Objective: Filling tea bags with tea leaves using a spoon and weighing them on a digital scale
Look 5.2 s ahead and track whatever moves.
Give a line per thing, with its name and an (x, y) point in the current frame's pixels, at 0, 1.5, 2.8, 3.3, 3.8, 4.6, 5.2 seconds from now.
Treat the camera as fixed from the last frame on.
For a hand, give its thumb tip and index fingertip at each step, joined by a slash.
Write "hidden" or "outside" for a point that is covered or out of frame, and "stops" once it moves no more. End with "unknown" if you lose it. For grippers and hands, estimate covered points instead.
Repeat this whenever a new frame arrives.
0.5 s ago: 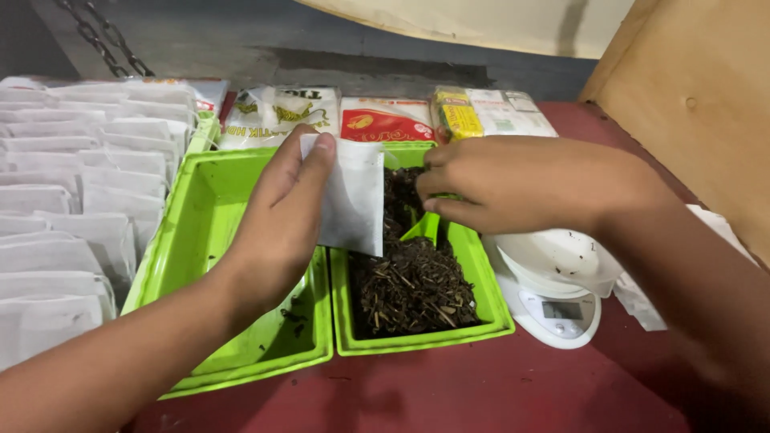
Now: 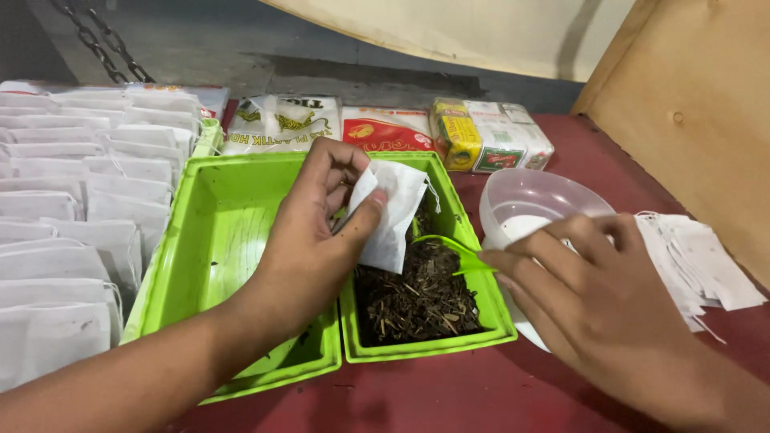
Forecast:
white tea bag: (389, 213) (389, 202) (411, 225) (415, 266) (420, 279) (418, 281) (425, 273)
green plastic spoon: (469, 257) (465, 259) (546, 214) (526, 228) (530, 217) (526, 231) (519, 237)
left hand: (380, 199)/(367, 176) (415, 254)/(399, 183) (411, 265)/(424, 202) (405, 222)/(399, 255) (422, 238)/(388, 277) (434, 263)/(434, 250) (432, 247)/(440, 253)
right hand: (503, 279)/(482, 252) (518, 280)/(501, 269) (625, 238)/(600, 225) (607, 251)/(586, 237) (620, 236)/(596, 214) (622, 242)/(595, 228) (603, 247)/(580, 237)

